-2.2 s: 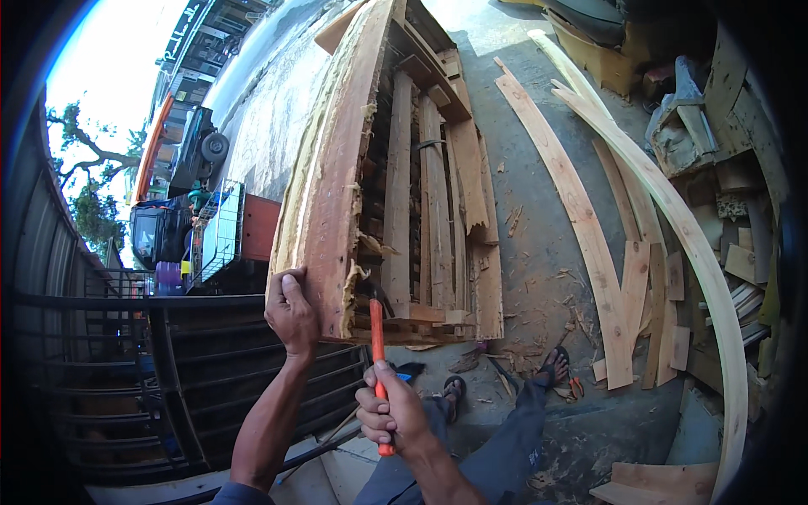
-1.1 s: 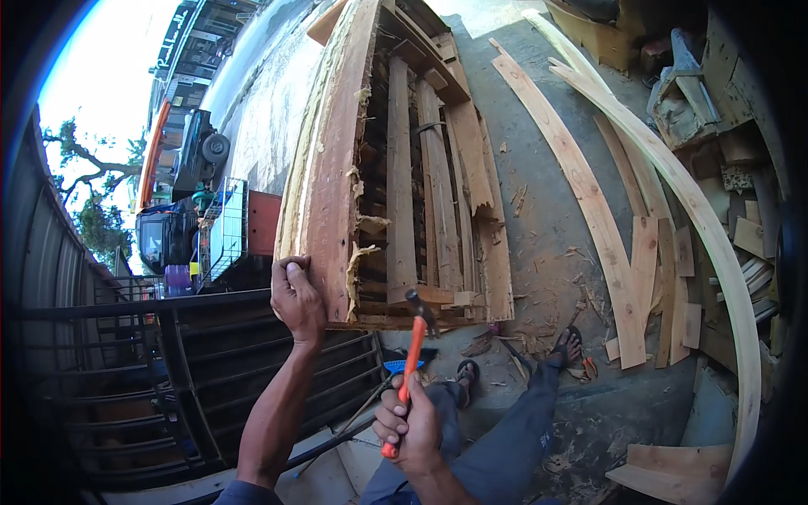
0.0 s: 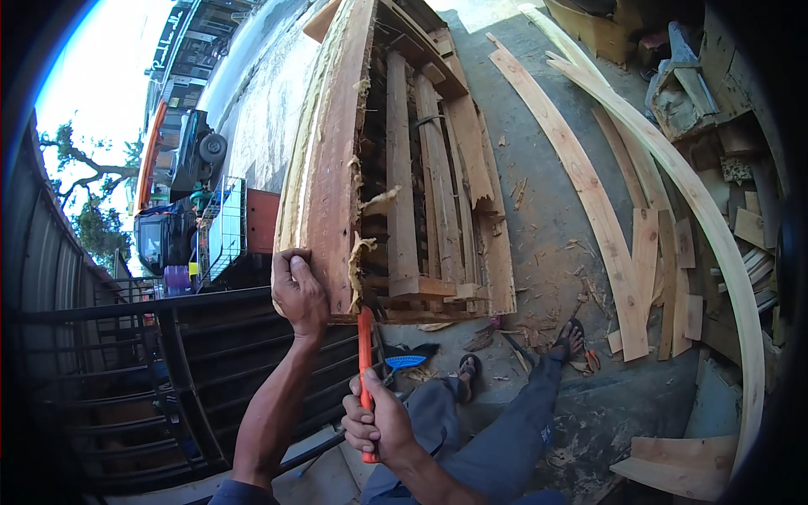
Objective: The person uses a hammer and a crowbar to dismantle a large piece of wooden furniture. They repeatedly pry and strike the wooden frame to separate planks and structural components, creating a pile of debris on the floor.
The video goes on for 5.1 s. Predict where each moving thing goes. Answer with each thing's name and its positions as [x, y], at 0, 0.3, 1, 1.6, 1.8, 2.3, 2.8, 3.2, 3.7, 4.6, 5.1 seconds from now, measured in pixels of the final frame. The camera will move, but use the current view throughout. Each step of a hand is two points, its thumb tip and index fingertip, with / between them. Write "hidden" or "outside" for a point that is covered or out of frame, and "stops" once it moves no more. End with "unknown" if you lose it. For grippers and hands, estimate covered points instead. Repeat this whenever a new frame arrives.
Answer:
claw hammer with orange handle: [366, 369] [373, 365] [392, 370] [433, 378] [434, 376] [374, 380] [453, 364] [405, 357] [459, 371] [446, 364] [372, 366]
right hand: [381, 374]/[365, 395] [386, 370]/[370, 389] [399, 377]/[380, 393] [428, 374]/[407, 383] [431, 380]/[410, 392] [395, 386]/[379, 406] [454, 365]/[435, 375] [431, 362]/[416, 382] [446, 372]/[426, 383] [444, 372]/[423, 385] [403, 378]/[385, 401]

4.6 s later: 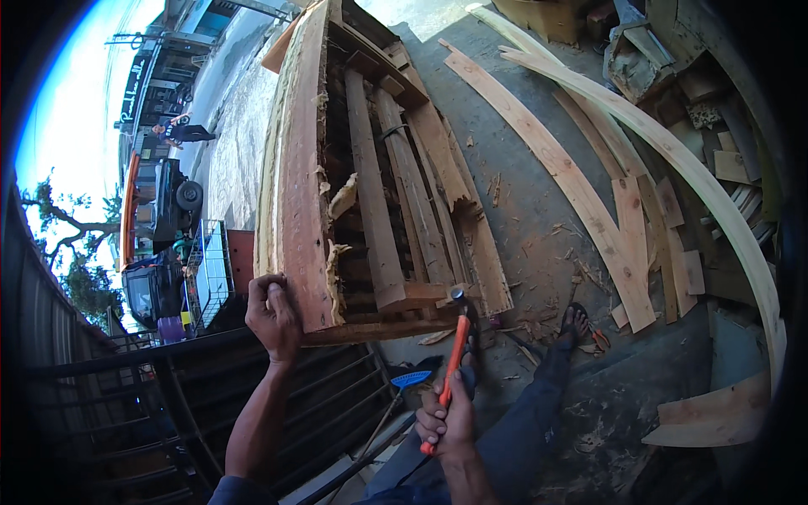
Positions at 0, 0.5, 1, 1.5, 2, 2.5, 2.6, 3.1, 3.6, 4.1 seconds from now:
claw hammer with orange handle: [451, 366] [370, 379] [472, 367] [400, 364] [476, 353] [465, 314] [490, 282] [456, 298] [481, 325] [468, 308]
right hand: [449, 375]/[430, 392] [407, 387]/[391, 414] [463, 370]/[444, 387] [415, 372]/[405, 400] [474, 354]/[453, 372] [469, 332]/[454, 360] [491, 296]/[485, 328] [462, 306]/[473, 333] [487, 339]/[485, 317] [481, 319]/[464, 306]

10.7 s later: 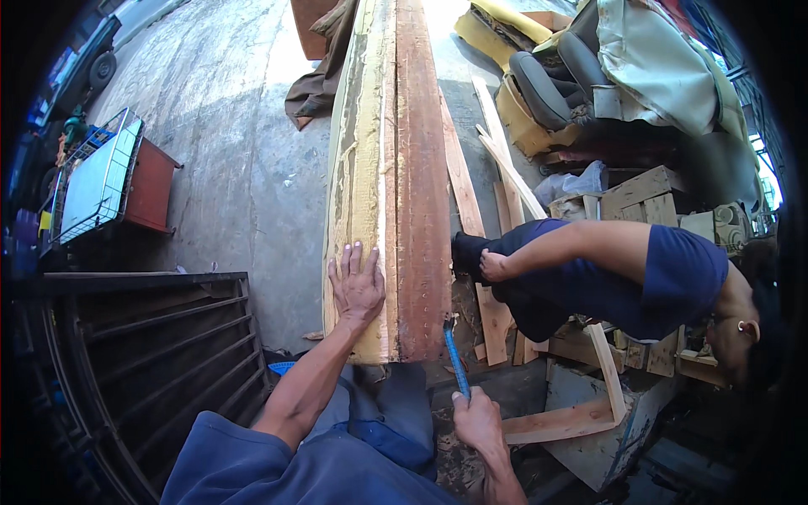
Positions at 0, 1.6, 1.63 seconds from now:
blue crowbar: [458, 366] [473, 401] [472, 399]
right hand: [459, 393]/[467, 400] [468, 415]/[462, 422] [467, 411]/[461, 418]

